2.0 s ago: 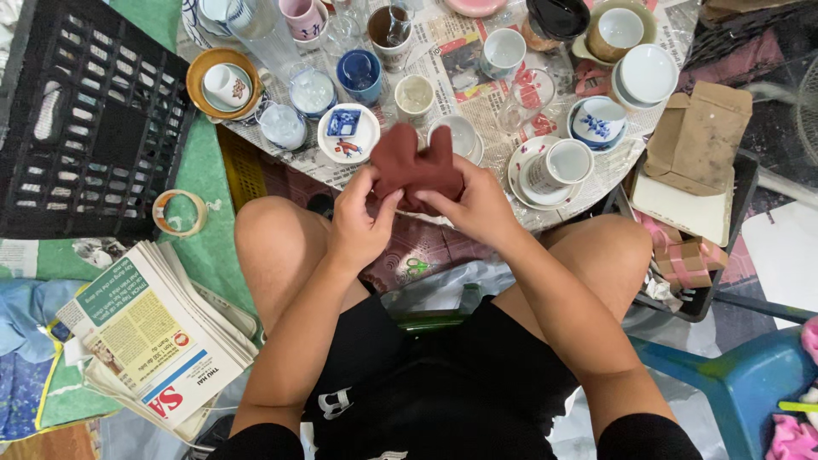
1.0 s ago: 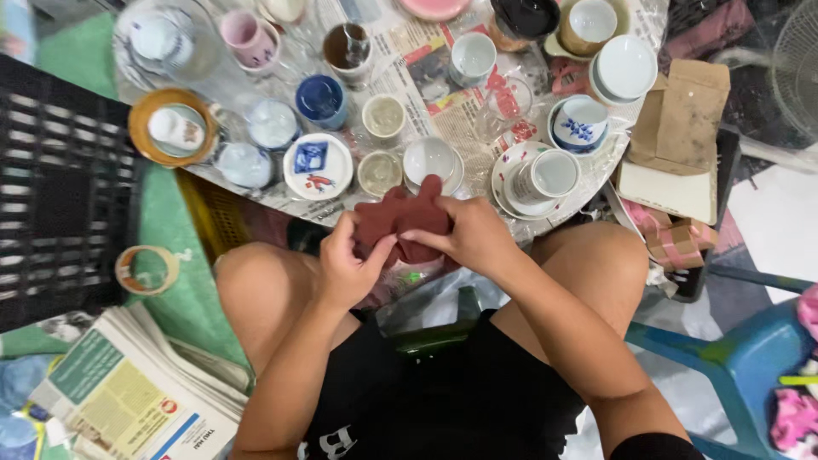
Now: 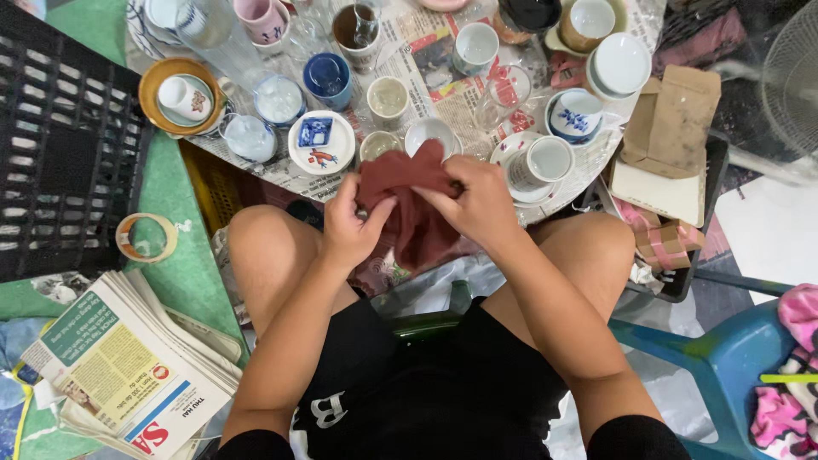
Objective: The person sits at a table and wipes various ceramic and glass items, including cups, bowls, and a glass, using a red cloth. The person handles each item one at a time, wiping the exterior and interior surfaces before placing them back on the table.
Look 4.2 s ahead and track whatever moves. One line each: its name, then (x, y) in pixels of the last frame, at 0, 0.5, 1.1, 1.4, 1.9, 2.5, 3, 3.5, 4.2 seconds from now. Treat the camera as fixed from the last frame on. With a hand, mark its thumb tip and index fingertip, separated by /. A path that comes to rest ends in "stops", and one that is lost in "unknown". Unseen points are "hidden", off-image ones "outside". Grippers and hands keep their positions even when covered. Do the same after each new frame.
dark red cloth: (409, 202) (402, 184) (391, 204) (393, 181) (394, 197) (395, 195) (400, 209) (394, 188) (399, 207)
left hand: (390, 196)/(375, 183) (383, 190)/(367, 165) (367, 179)/(363, 174) (381, 193)/(367, 161) (381, 201)/(370, 179) (374, 200)/(371, 176) (379, 191)/(375, 171) (375, 187)/(363, 159) (387, 198)/(383, 181)
right hand: (419, 187)/(440, 182) (420, 189)/(418, 163) (408, 181)/(410, 170) (409, 189)/(416, 170) (398, 206)/(402, 184) (407, 189)/(411, 165) (411, 188)/(414, 178) (419, 174)/(419, 162) (407, 189)/(410, 182)

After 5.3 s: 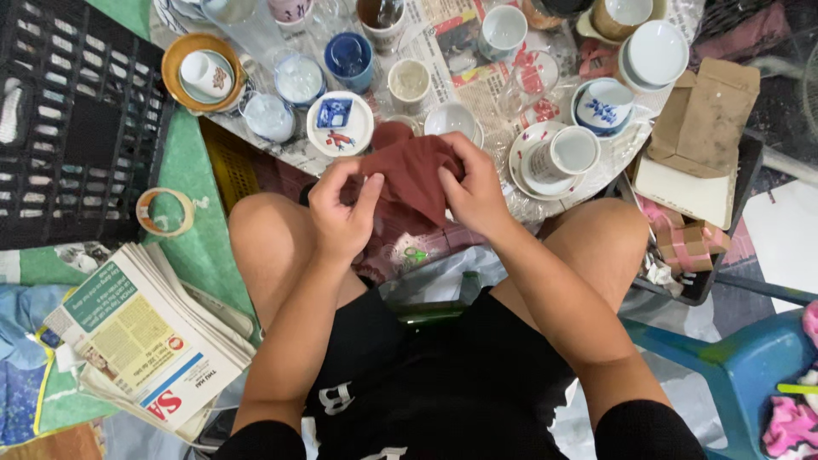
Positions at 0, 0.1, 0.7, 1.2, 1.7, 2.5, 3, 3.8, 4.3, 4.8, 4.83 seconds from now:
dark red cloth: (409, 172) (410, 170) (415, 166) (412, 214) (410, 196) (418, 205) (418, 186) (408, 186) (417, 180) stops
left hand: (376, 175)/(368, 169) (364, 168)/(365, 168) (344, 149)/(355, 155) (325, 139)/(329, 130) (379, 161)/(379, 158) (401, 189)/(401, 149) (364, 173)/(389, 164) (371, 155)/(378, 155) (398, 171)/(395, 157) (403, 170)/(394, 150) (404, 170)/(394, 150)
right hand: (444, 167)/(434, 145) (446, 164)/(438, 142) (451, 149)/(446, 133) (436, 161)/(434, 155) (430, 147)/(443, 114) (429, 165)/(447, 171) (446, 156)/(447, 155) (435, 162)/(440, 162) (430, 168)/(434, 153) (429, 157)/(444, 157) (430, 158)/(444, 158)

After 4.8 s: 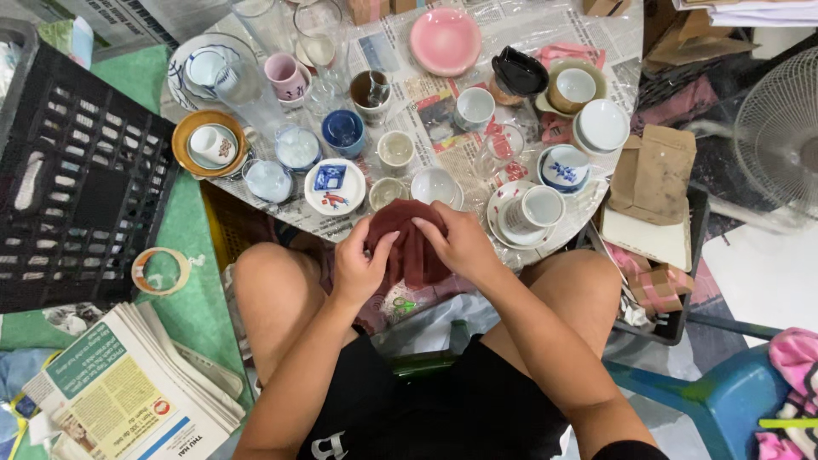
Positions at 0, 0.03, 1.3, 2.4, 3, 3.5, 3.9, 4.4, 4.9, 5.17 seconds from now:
dark red cloth: (408, 239) (409, 239) (406, 242) (408, 228) (403, 230) (405, 228) (387, 218) (395, 220) stops
left hand: (394, 233)/(385, 215) (394, 233)/(385, 215) (385, 227)/(382, 221) (393, 237)/(385, 208) (382, 224)/(380, 206) (380, 217)/(374, 211) (364, 213)/(362, 202) (380, 223)/(366, 199) (370, 219)/(370, 202) (381, 225)/(371, 203)
right hand: (417, 220)/(430, 220) (417, 222)/(430, 221) (417, 225)/(418, 217) (413, 228)/(424, 211) (418, 227)/(422, 215) (422, 217)/(421, 202) (410, 216)/(430, 170) (408, 215)/(415, 203) (409, 206)/(412, 187) (406, 211)/(410, 180)

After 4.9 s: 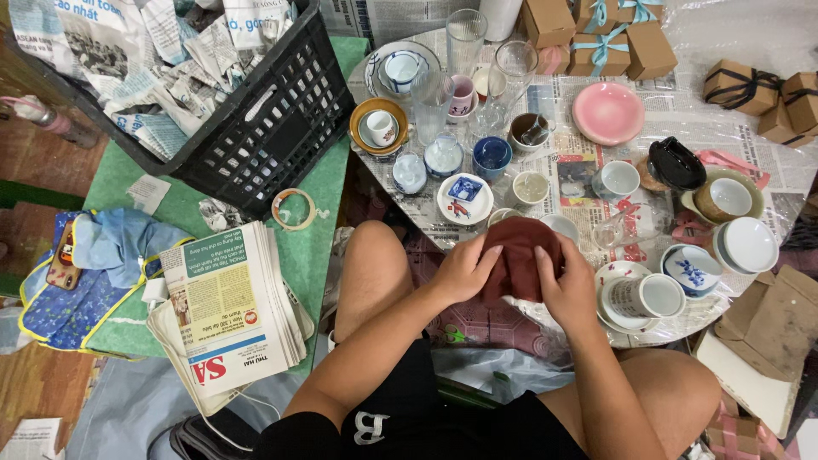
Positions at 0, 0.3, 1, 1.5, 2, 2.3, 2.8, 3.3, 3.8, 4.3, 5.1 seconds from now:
dark red cloth: (519, 256) (522, 255) (516, 271) (515, 264) (510, 281) (514, 270) (510, 267) (514, 270) (504, 254) (570, 291) (640, 284)
small shallow white dish: hidden hidden hidden hidden hidden hidden hidden hidden hidden (520, 288) (509, 254)
left hand: (498, 248)/(502, 234) (503, 258)/(501, 236) (501, 254)/(499, 246) (502, 264)/(496, 242) (500, 259)/(498, 247) (500, 262)/(497, 243) (500, 276)/(498, 253) (497, 260)/(496, 235) (526, 297)/(534, 293) (510, 299)/(499, 296) (491, 262)/(497, 284)
right hand: (539, 252)/(548, 236) (535, 255)/(551, 229) (540, 260)/(538, 251) (522, 270)/(538, 259) (530, 270)/(529, 261) (534, 273)/(539, 254) (522, 287)/(530, 256) (532, 268)/(531, 258) (521, 287)/(521, 262) (545, 289)/(541, 268) (626, 266)/(642, 255)

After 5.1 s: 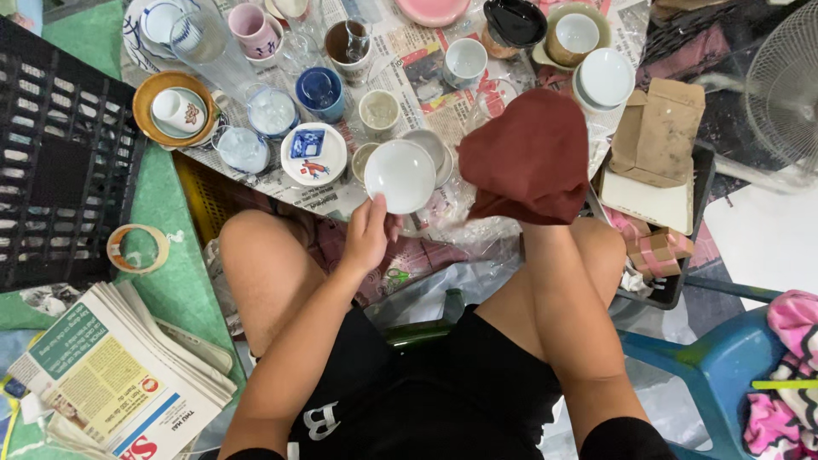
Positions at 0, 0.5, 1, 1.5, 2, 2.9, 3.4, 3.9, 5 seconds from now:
dark red cloth: (527, 157) (523, 159) (521, 163) (517, 168) (449, 252) (467, 232) (462, 204) (437, 175) (406, 227)
small shallow white dish: (399, 176) (420, 160) stops
white teacup with pale blue pattern: (464, 63) (464, 63) (464, 63) (464, 63) (464, 63) (481, 67) (371, 118) (359, 214) (349, 227)
left hand: (380, 195)/(398, 213) (404, 178)/(416, 196) (401, 171)/(413, 193) (399, 166)/(414, 197) (403, 136)/(405, 173) (474, 93)/(476, 50) (333, 131)/(366, 68) (320, 193)/(356, 183) (352, 237)/(353, 193)
right hand: (507, 144)/(520, 125) (515, 145)/(528, 132) (511, 147)/(525, 139) (501, 156)/(515, 150) (471, 233)/(462, 219) (503, 221)/(489, 208) (509, 173)/(492, 148) (442, 226)/(426, 196) (423, 225)/(407, 214)

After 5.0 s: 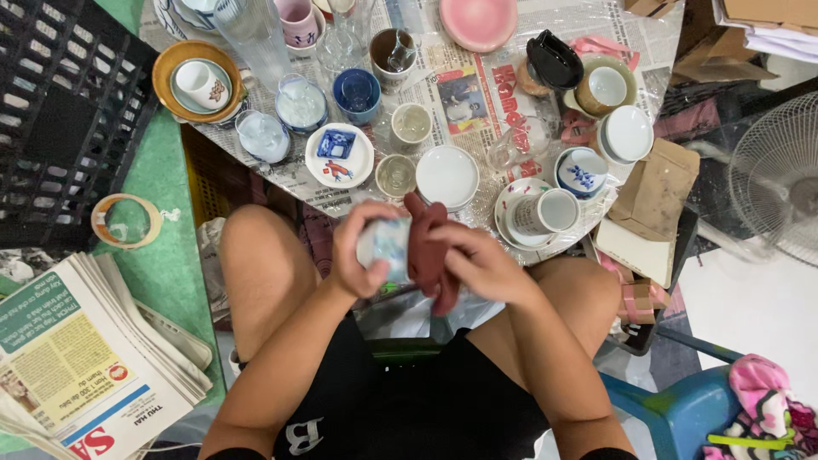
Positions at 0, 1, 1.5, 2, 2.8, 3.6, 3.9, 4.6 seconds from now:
dark red cloth: (431, 252) (395, 228) (500, 255) (477, 311) (393, 260) (440, 263) (459, 246) (451, 249)
white teacup with pale blue pattern: (387, 248) (405, 276) (396, 260) (429, 277) hidden (412, 253) (425, 243) (424, 241)
left hand: (389, 258)/(390, 212) (362, 244)/(417, 211) (361, 220)/(409, 217) (412, 236)/(445, 242) (417, 263)/(426, 231) (397, 275)/(412, 214) (392, 249)/(413, 219) (418, 276)/(420, 214)
right hand: (448, 253)/(433, 239) (429, 277)/(435, 232) (534, 232)/(518, 229) (460, 276)/(448, 257) (426, 278)/(420, 266) (422, 261)/(405, 247) (409, 284)/(407, 230) (425, 270)/(419, 254)

